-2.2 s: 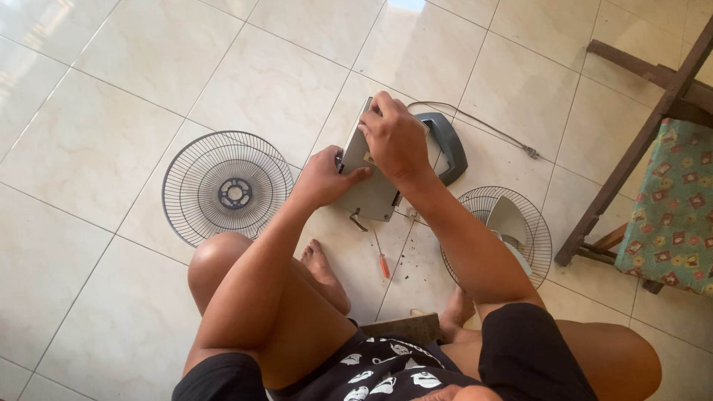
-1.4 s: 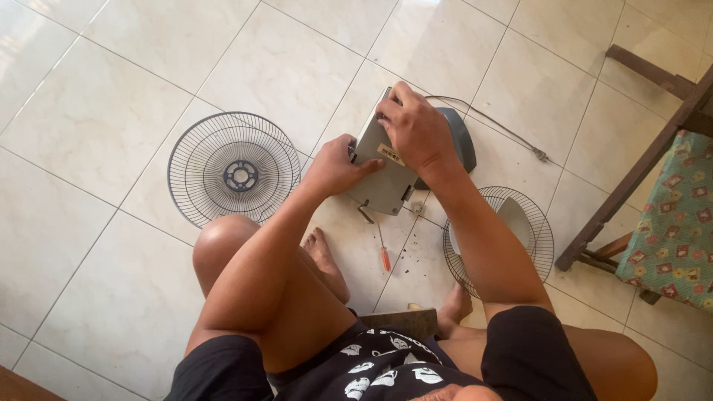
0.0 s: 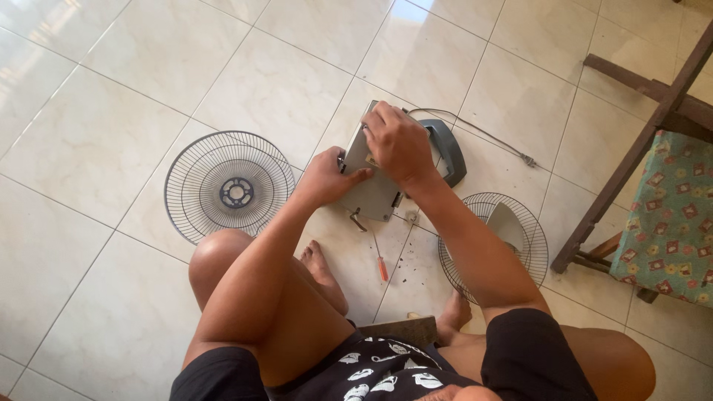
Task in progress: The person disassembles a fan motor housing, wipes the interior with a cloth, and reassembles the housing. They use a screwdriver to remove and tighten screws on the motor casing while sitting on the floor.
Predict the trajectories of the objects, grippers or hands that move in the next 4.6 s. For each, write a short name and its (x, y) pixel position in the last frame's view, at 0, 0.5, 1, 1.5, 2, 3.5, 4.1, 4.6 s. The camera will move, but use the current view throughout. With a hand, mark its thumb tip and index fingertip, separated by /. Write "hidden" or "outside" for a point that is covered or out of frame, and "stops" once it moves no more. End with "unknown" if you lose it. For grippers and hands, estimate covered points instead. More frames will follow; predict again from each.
gray fan housing with barcode label: (368, 164) (367, 166) (366, 165) (383, 163) (373, 172) (372, 181) stops
small metal screw: hidden hidden hidden (367, 125) (355, 136) (353, 152) stops
left hand: (371, 174)/(345, 167) (372, 176)/(347, 168) (373, 174)/(346, 166) (371, 176)/(345, 167) (362, 182)/(339, 171) (363, 194)/(337, 184) stops
right hand: (365, 129)/(368, 124) (359, 134)/(366, 124) (374, 131)/(372, 130) (431, 116)/(432, 124) (435, 205)/(438, 205) (406, 235)/(409, 238) (400, 244)/(402, 245) (405, 241)/(403, 245)

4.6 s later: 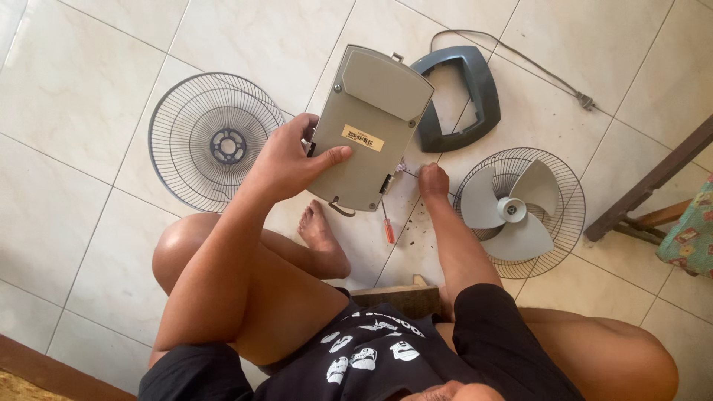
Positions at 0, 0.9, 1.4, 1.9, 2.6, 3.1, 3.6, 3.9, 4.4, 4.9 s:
gray fan housing with barcode label: (365, 130) (365, 117) stops
small metal screw: (338, 88) (337, 71) stops
small metal screw: hidden (420, 113) (404, 111) stops
left hand: (350, 152)/(323, 132) (349, 139)/(320, 119) (347, 139)/(316, 115) (348, 139)/(318, 116) (350, 137)/(320, 113) (350, 138)/(319, 115) (350, 140)/(319, 114) (350, 138)/(325, 122) (349, 137)/(321, 117) (351, 137)/(321, 114)
right hand: (426, 167)/(423, 170) (421, 114)/(426, 106) (409, 109)/(414, 110) (410, 112)/(411, 107) (403, 109)/(414, 110) (405, 117)/(415, 102) (401, 111)/(419, 107) (403, 112)/(415, 105) (412, 111)/(419, 108) (405, 108)/(417, 110)

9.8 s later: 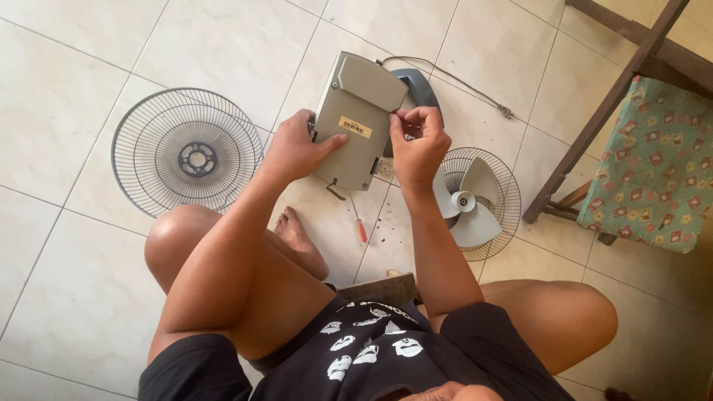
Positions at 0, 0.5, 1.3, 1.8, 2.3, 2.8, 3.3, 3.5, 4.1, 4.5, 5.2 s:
gray fan housing with barcode label: (356, 121) (357, 123) (355, 124) (355, 125) (356, 124) (348, 126) (351, 133) (356, 132) (347, 124) (349, 113) (348, 107)
small metal screw: (334, 85) (334, 87) (333, 89) (332, 90) (333, 86) (324, 91) (324, 101) (327, 102) (315, 94) (317, 82) (317, 77)
small metal screw: (392, 114) (392, 113) (391, 115) (391, 115) (392, 114) (384, 116) (387, 123) (391, 121) (381, 106) (381, 93) (380, 88)
small metal screw: hidden hidden hidden hidden hidden hidden hidden hidden (391, 173) (401, 150) (373, 161)
left hand: (346, 139)/(317, 128) (345, 141)/(316, 130) (344, 142)/(316, 133) (343, 142)/(315, 132) (344, 141)/(316, 133) (335, 141)/(311, 131) (343, 149)/(318, 140) (347, 149)/(324, 139) (340, 141)/(312, 138) (342, 130)/(312, 131) (341, 124)/(313, 128)
right hand: (394, 114)/(407, 118) (394, 116)/(412, 117) (392, 115)/(412, 118) (392, 116)/(412, 122) (394, 115)/(414, 121) (423, 149)/(426, 153) (396, 176)/(396, 179) (396, 172)/(395, 177) (393, 174)/(392, 169) (403, 153)/(406, 149) (377, 163)/(379, 157)

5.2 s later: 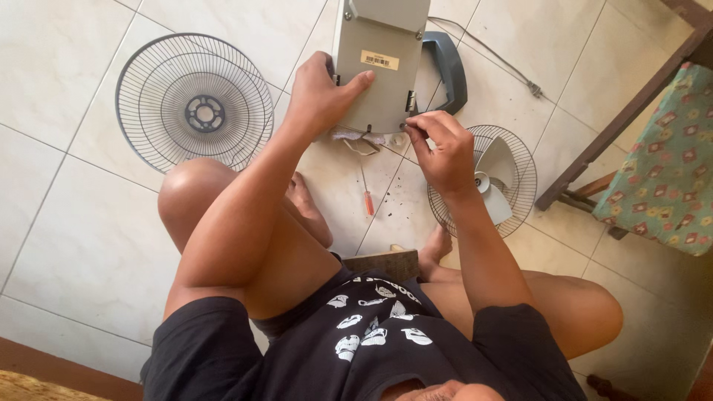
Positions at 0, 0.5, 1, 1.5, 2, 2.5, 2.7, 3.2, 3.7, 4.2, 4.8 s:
right hand: (407, 127)/(411, 120) (407, 128)/(409, 121) (406, 130)/(407, 122) (404, 132)/(407, 123) (402, 129)/(407, 116) (404, 128)/(408, 121) (402, 130)/(409, 123) (397, 131)/(410, 132) stops

